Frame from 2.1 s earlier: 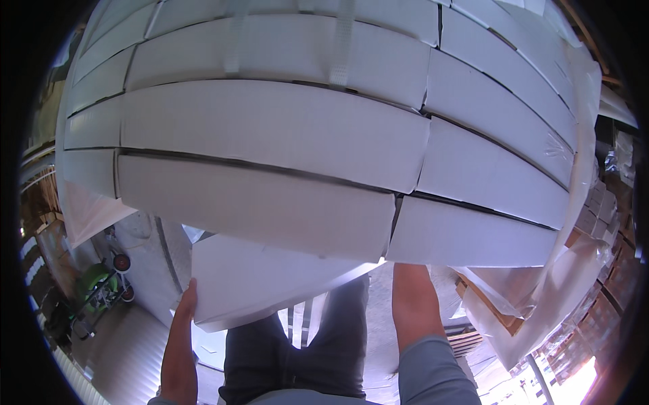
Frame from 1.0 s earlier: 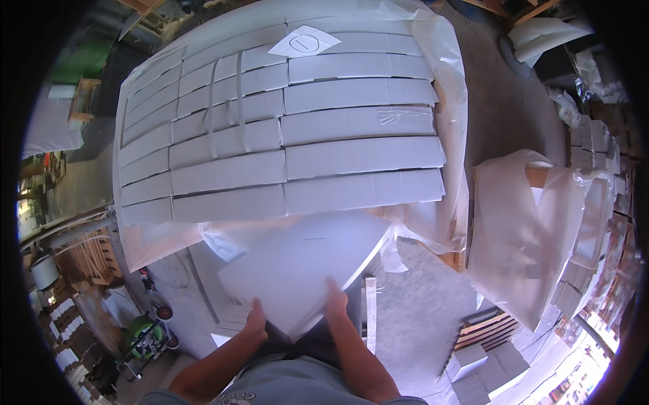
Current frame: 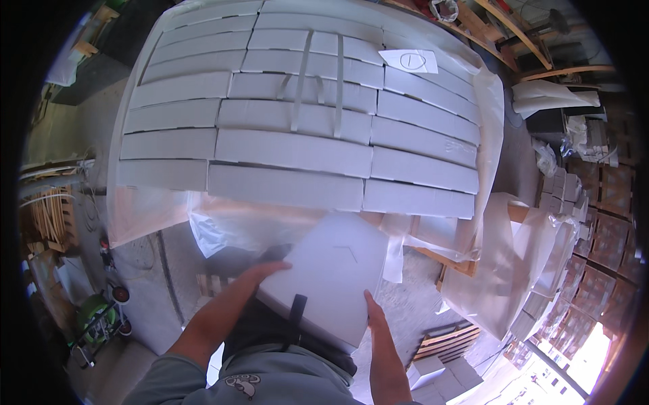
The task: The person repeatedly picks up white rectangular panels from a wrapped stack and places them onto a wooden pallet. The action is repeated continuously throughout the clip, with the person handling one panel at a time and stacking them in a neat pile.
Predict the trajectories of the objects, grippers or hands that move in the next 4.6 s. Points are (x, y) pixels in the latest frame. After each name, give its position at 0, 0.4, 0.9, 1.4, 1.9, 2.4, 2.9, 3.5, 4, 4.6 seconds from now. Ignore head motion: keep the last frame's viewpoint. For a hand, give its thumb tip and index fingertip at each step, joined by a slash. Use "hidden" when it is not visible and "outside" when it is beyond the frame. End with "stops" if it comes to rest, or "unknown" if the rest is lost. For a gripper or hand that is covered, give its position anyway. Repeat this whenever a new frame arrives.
flat white cardboard box: (327, 275) (338, 273) (337, 274) (358, 267) (361, 263) (385, 244) (393, 224) (408, 219) (390, 208) (390, 208)
left hand: (290, 265)/(295, 274) (303, 271)/(310, 278) (297, 288)/(307, 292) (326, 275)/(333, 281) (327, 266)/(334, 273) (346, 249)/(344, 256) (365, 218)/(349, 220) (344, 252)/(336, 245) (266, 326)/(273, 333) (276, 331)/(287, 335)
right hand: (368, 292)/(362, 295) (378, 290)/(371, 294) (381, 274)/(378, 281) (402, 265)/(400, 274) (417, 271)/(408, 274) (438, 258)/(427, 253) (417, 235)/(442, 223) (463, 220)/(442, 231) (458, 213)/(436, 224) (402, 243)/(402, 248)

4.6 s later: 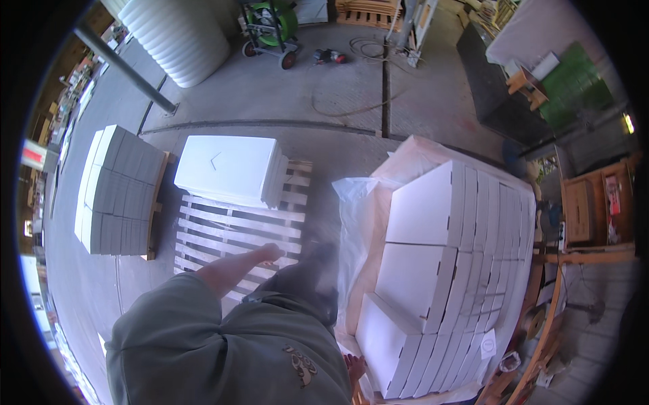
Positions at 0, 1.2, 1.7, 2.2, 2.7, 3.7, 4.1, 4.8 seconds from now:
flat white cardboard box: (223, 167) (223, 167) (223, 167) (224, 167) (225, 171) (235, 190) (240, 213) (288, 250)
left hand: (284, 252)/(276, 259) (233, 281)/(234, 290) (199, 215)/(199, 224) (182, 170)/(180, 178) (183, 182)/(182, 192) (190, 214)/(200, 223) (191, 218)/(194, 233) (241, 211)/(236, 219)
right hand: (366, 357)/(355, 356) (375, 251)/(372, 261) (305, 212)/(309, 225) (279, 172)/(287, 187) (284, 171)/(292, 185) (288, 161)/(301, 172) (310, 196)/(323, 209) (359, 287)/(352, 301)

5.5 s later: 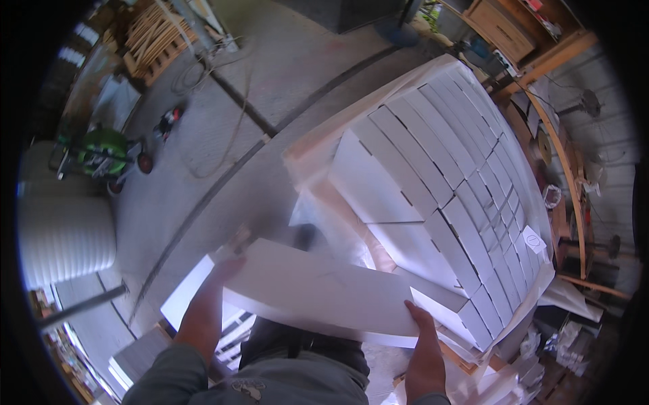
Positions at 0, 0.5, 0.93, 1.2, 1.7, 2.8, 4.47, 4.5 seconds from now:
flat white cardboard box: (319, 292) (306, 251) (302, 245) (309, 249) (316, 253) (362, 290) (374, 284) (375, 283)
left hand: (243, 260)/(242, 267) (226, 226)/(224, 237) (222, 224)/(222, 235) (232, 222)/(232, 236) (247, 225)/(253, 239) (349, 270)/(342, 279) (358, 258)/(360, 268) (359, 257)/(361, 267)
right hand: (408, 301)/(409, 311) (379, 260)/(379, 273) (367, 245)/(367, 257) (373, 249)/(373, 258) (318, 273)/(309, 280) (382, 314)/(369, 315) (398, 307)/(390, 309) (400, 308)/(391, 309)

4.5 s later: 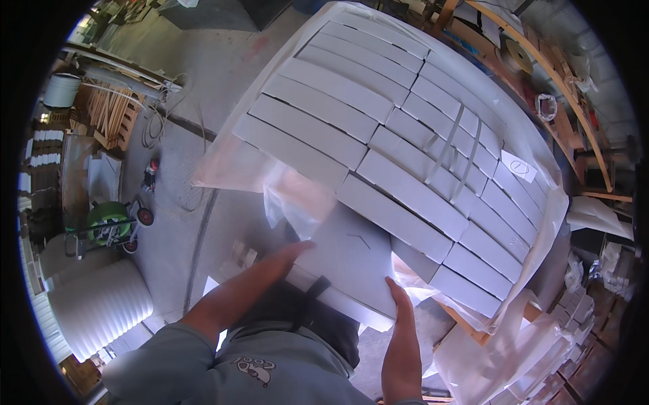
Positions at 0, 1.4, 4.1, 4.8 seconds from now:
flat white cardboard box: (345, 263) (387, 240) hidden hidden
left hand: (313, 243)/(320, 252) (346, 217)/(344, 205) (224, 350)/(230, 353) (246, 357)/(257, 358)
right hand: (390, 281)/(384, 284) (434, 264)/(411, 267) (245, 283)/(261, 278) (242, 276)/(256, 271)

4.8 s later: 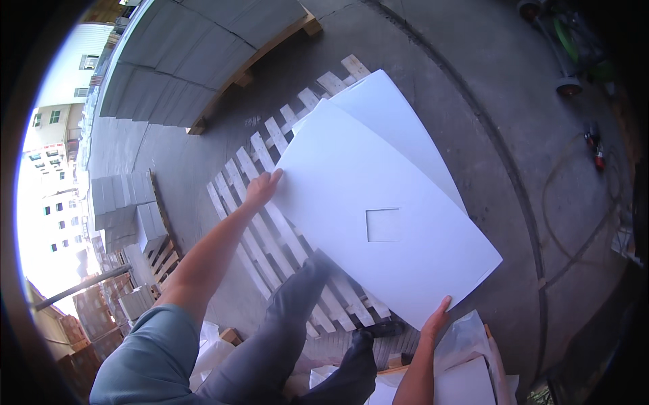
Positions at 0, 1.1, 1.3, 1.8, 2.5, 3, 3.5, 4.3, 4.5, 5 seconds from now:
flat white cardboard box: (383, 218) (365, 264) (349, 293) (331, 346) (381, 392) (433, 371) (482, 356) (471, 377) (469, 391) (446, 401)
left hand: (282, 167)/(273, 177) (268, 192)/(266, 208) (270, 208)/(263, 219) (315, 261)/(300, 255) (458, 355)/(441, 335) (516, 301)/(502, 287) (564, 281)/(550, 260) (552, 346)/(538, 329) (531, 385)/(515, 373) outside
right hand: (448, 296)/(437, 299) (449, 329)/(438, 332) (432, 354)/(423, 353) (369, 404)/(358, 400) outside outside (438, 397)/(423, 387) (420, 402)/(409, 395) outside/(446, 397) outside

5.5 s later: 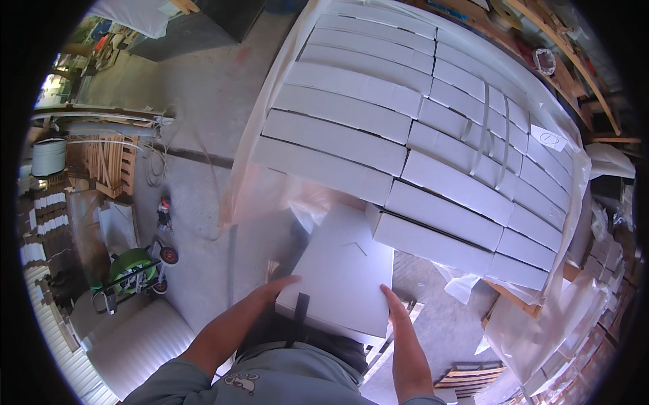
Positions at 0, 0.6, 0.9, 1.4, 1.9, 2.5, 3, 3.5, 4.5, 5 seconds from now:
flat white cardboard box: (340, 271) (342, 267) (322, 266) (316, 249) (312, 240) (323, 222) (326, 200) (324, 188) stops
left hand: (302, 278)/(308, 286) (293, 265)/(303, 271) (272, 265)/(282, 270) (266, 252)/(276, 257) (250, 256)/(262, 255) (263, 224)/(280, 241) (265, 180)/(281, 187) (264, 171)/(281, 182) (262, 243)/(262, 244) (273, 306)/(278, 312)
right hand: (383, 286)/(375, 291) (379, 281)/(384, 288) (359, 280)/(362, 289) (355, 259)/(356, 269) (372, 261)/(360, 263) (360, 255)/(356, 251) (368, 210)/(356, 217) (356, 273)/(354, 271) (370, 312)/(366, 315) (411, 273)/(412, 275)

